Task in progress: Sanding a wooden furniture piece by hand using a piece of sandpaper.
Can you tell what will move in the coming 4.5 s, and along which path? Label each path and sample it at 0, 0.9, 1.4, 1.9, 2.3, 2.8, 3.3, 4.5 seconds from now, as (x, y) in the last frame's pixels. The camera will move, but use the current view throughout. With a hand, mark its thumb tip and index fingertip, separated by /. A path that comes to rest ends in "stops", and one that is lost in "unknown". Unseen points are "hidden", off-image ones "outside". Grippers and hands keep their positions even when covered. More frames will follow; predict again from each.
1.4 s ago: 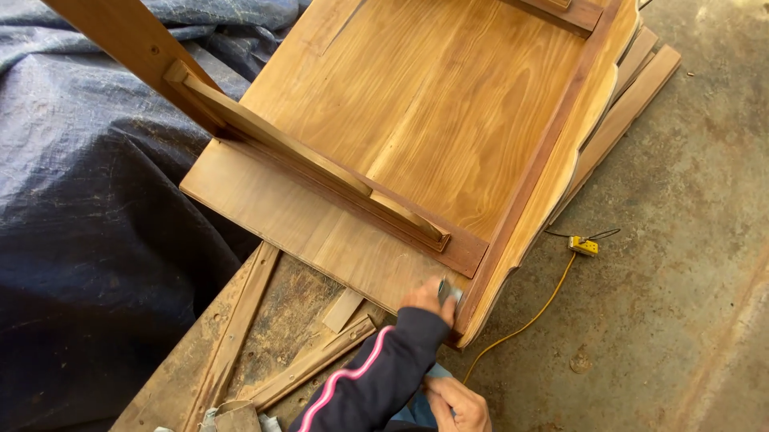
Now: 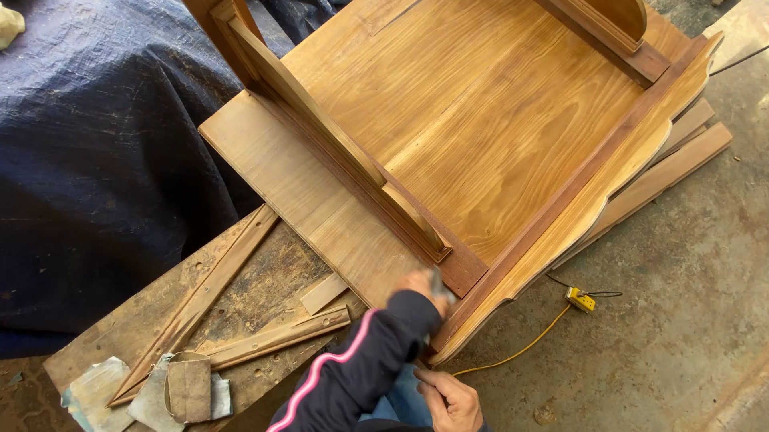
gray sandpaper piece: (440, 286) (421, 316) (447, 288) (435, 310) (411, 320) (401, 324) (422, 304) (358, 245)
left hand: (443, 292)/(433, 283) (433, 316)/(424, 302) (448, 300)/(435, 293) (436, 317)/(427, 310) (400, 317)/(399, 305) (396, 324)/(391, 315) (428, 313)/(424, 305) (378, 252)/(367, 255)
right hand: (426, 386)/(420, 372) (434, 387)/(428, 374) (424, 381)/(419, 369) (419, 382)/(415, 370) (406, 384)/(405, 370) (386, 390)/(387, 375) (385, 397)/(386, 384) (398, 395)/(398, 380)

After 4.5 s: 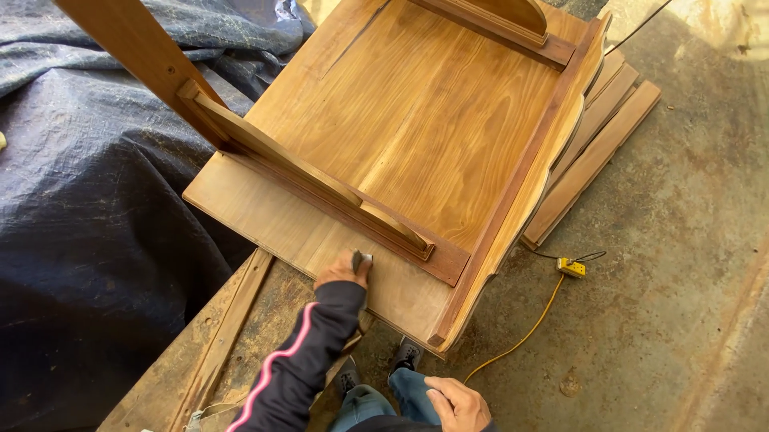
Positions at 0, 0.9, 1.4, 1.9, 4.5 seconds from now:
gray sandpaper piece: (361, 260) (441, 289) (386, 282) (419, 306) (383, 270)
left hand: (381, 263)/(371, 269) (443, 300)/(429, 295) (337, 278)/(357, 248) (406, 317)/(423, 295) (385, 279)/(376, 256)

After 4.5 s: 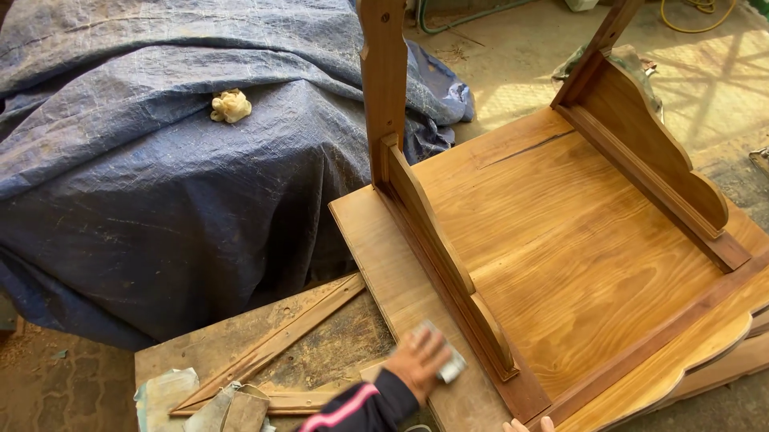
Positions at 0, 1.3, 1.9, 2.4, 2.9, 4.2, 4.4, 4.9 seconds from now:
gray sandpaper piece: (442, 355) (371, 197) (379, 223) (375, 215) (368, 201) (370, 212) (369, 199) (342, 216)
left hand: (436, 363)/(440, 337) (381, 220)/(388, 201) (380, 238)/(398, 231) (380, 237)/(389, 222) (353, 231)/(331, 214) (395, 307)/(380, 315) (399, 310)/(380, 319) (391, 311)/(384, 316)

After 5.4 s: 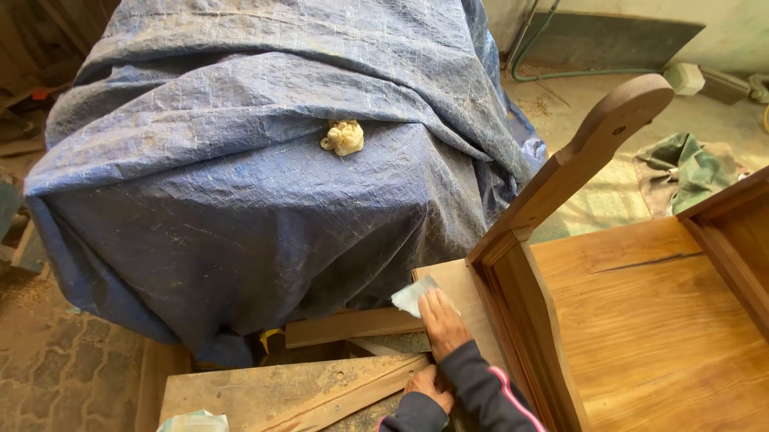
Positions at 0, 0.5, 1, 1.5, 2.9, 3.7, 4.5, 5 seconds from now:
gray sandpaper piece: (416, 296) (409, 277) (406, 263) (422, 261) (424, 263) (426, 362) (462, 337) (474, 366)
left hand: (449, 388)/(440, 383) (454, 384)/(440, 381) (442, 385)/(439, 382) (454, 382)/(440, 385) (457, 376)/(438, 378) outside outside outside
right hand: (432, 319)/(423, 295) (422, 296)/(417, 276) (416, 278)/(411, 261) (437, 285)/(428, 265) (440, 285)/(430, 264) (452, 393)/(437, 361) (472, 367)/(469, 337) (496, 403)/(482, 369)

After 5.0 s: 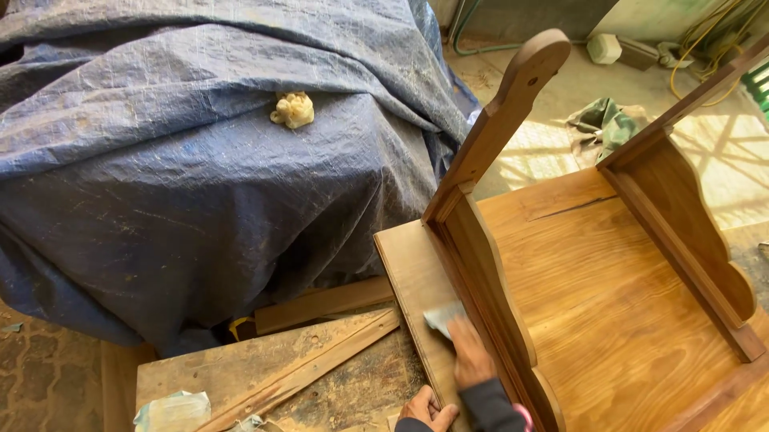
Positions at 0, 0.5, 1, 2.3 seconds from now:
gray sandpaper piece: (446, 319) (415, 251) (432, 273) (487, 380)
left hand: (452, 409)/(431, 412) (446, 403)/(430, 404) (457, 395)/(436, 395) (464, 386)/(442, 387)
right hand: (468, 349)/(452, 321) (429, 269)/(421, 249) (446, 295)/(440, 272) (514, 421)/(499, 382)

